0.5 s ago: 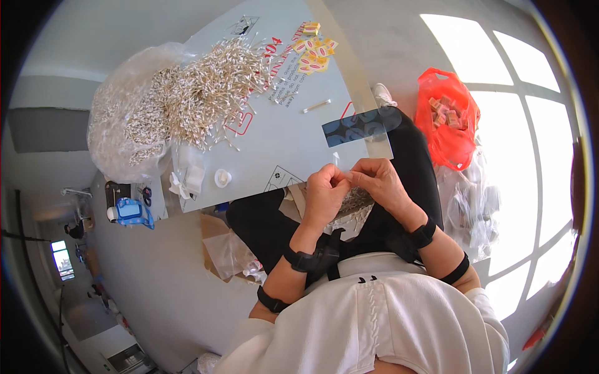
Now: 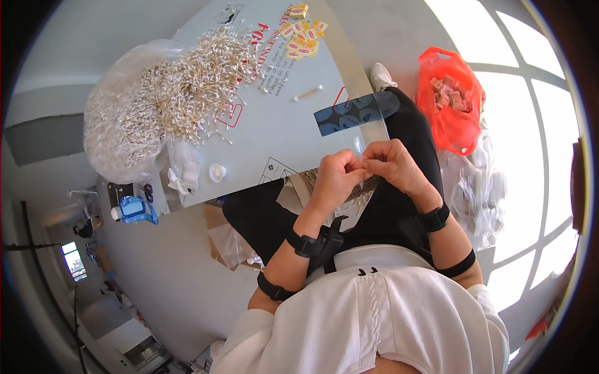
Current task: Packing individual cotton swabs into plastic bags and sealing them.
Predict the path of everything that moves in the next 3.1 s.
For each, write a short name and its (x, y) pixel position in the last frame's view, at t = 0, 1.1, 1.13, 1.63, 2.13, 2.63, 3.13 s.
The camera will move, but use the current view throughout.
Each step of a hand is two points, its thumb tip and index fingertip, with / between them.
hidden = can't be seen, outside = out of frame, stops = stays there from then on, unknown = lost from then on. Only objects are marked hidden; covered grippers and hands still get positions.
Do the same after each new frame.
small clear plastic bag: (359, 152) (405, 92) (407, 90) (408, 94) (388, 105) (383, 138) (312, 125)
left hand: (370, 173)/(359, 174) (392, 84)/(398, 79) (391, 83)/(397, 78) (386, 91)/(391, 88) (372, 96)/(374, 92) (328, 97)/(323, 91) (302, 127)/(296, 123)
right hand: (366, 164)/(367, 167) (405, 102)/(401, 105) (404, 100)/(401, 103) (397, 105)/(395, 108) (367, 120)/(374, 127) (383, 135)/(392, 138) (316, 127)/(312, 119)

